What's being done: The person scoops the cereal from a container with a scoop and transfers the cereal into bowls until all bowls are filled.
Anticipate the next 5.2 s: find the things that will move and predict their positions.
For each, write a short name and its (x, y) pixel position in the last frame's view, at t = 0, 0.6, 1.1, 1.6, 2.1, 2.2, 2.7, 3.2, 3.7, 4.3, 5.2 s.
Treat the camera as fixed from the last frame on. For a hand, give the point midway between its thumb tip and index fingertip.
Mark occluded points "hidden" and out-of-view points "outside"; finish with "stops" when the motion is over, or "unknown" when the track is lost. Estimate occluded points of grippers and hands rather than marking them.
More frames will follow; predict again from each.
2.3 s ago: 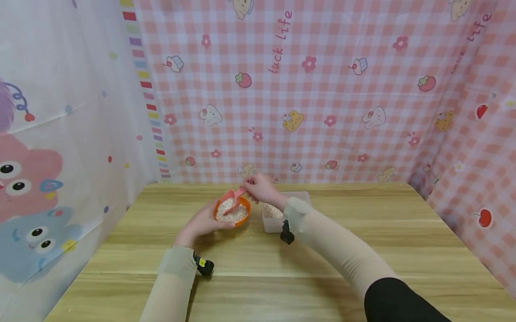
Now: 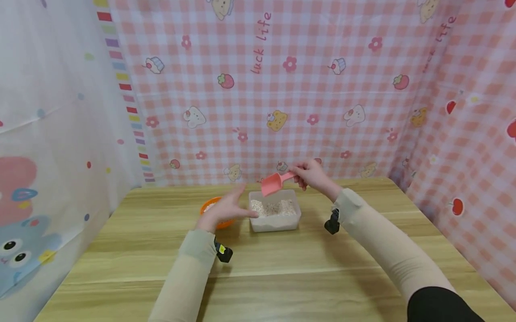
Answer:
pink plastic scoop: (273, 183) (281, 192) (281, 200) (277, 203) (270, 201) (269, 201) (268, 203) (271, 200) (271, 195) (274, 189) (266, 183)
left hand: (252, 196) (261, 200) stops
right hand: (286, 171) (292, 179) (292, 186) (289, 190) (278, 190) (276, 191) (278, 193) (284, 189) (288, 186) (292, 180) (283, 173)

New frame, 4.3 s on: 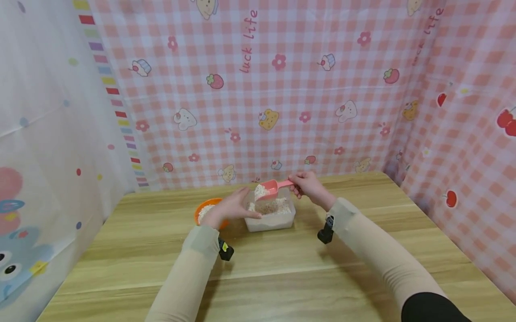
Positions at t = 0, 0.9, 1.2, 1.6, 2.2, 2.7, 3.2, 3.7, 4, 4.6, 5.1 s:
pink plastic scoop: (268, 189) (259, 183) (253, 185) (244, 189) (238, 192) (230, 199) (223, 207) (222, 207) (227, 202) (231, 196) (231, 194)
left hand: (255, 198) (241, 192) (230, 194) (219, 200) (214, 209) stops
right hand: (285, 179) (276, 172) (269, 174) (260, 176) (253, 178) (245, 184) (235, 191) (233, 192) (237, 188) (239, 182) (240, 181)

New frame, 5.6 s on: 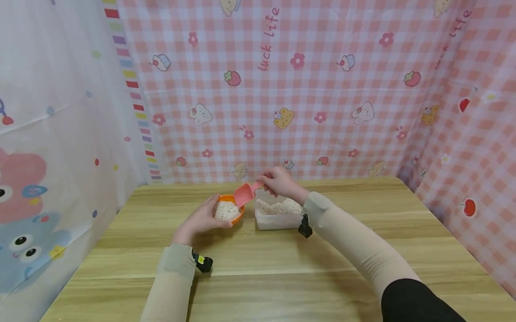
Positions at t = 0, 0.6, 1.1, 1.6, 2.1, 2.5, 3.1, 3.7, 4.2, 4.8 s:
pink plastic scoop: (245, 193) (262, 185) (276, 186) (284, 198) (287, 199) (288, 202) (283, 206) (277, 207) stops
left hand: (226, 206) (232, 199) (254, 193) (266, 198) (267, 199) unknown
right hand: (257, 180) (275, 173) (291, 175) (294, 180) (296, 183) (295, 186) (294, 195) (289, 197) (285, 198) (285, 198)

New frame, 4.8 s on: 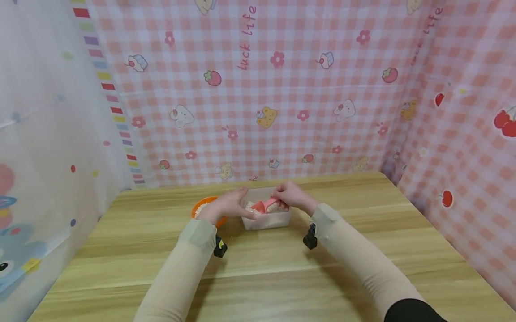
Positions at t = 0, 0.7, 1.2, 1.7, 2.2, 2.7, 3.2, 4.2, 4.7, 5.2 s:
pink plastic scoop: (260, 207) (261, 207) (261, 207) (271, 201) (271, 197) (270, 194) (270, 190) (255, 183) (244, 184) (233, 188)
left hand: (253, 199) (252, 199) (252, 199) (252, 200) (251, 200) (251, 198) (246, 191) (216, 195) (209, 205) (207, 208)
right hand: (271, 197) (272, 198) (270, 196) (283, 187) (285, 184) (285, 181) (285, 177) (271, 171) (259, 172) (249, 175)

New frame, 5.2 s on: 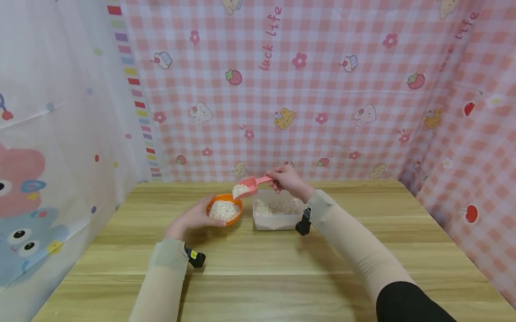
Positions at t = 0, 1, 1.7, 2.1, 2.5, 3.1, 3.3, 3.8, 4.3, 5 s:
pink plastic scoop: (248, 187) (234, 192) (230, 194) (236, 191) (244, 189) (246, 189) (248, 185) (251, 182) (260, 184) (275, 183)
right hand: (264, 175) (248, 179) (241, 180) (245, 177) (253, 175) (257, 176) (261, 173) (267, 176) (276, 178) (292, 175)

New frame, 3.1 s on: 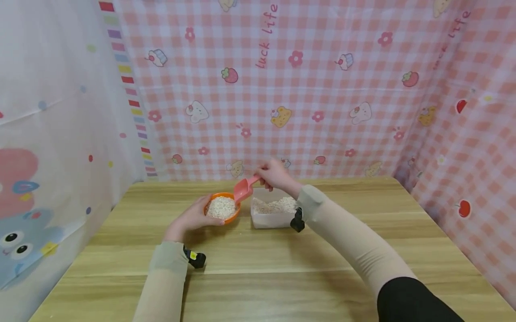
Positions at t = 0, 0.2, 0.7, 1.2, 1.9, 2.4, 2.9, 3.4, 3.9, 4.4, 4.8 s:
pink plastic scoop: (244, 188) (245, 183) (248, 181) (257, 183) (272, 181) (277, 181) (282, 183) (285, 188) (290, 193) stops
right hand: (255, 175) (259, 171) (265, 175) (273, 176) (289, 174) (295, 174) (299, 174) (301, 176) (302, 177) (297, 174) (294, 177)

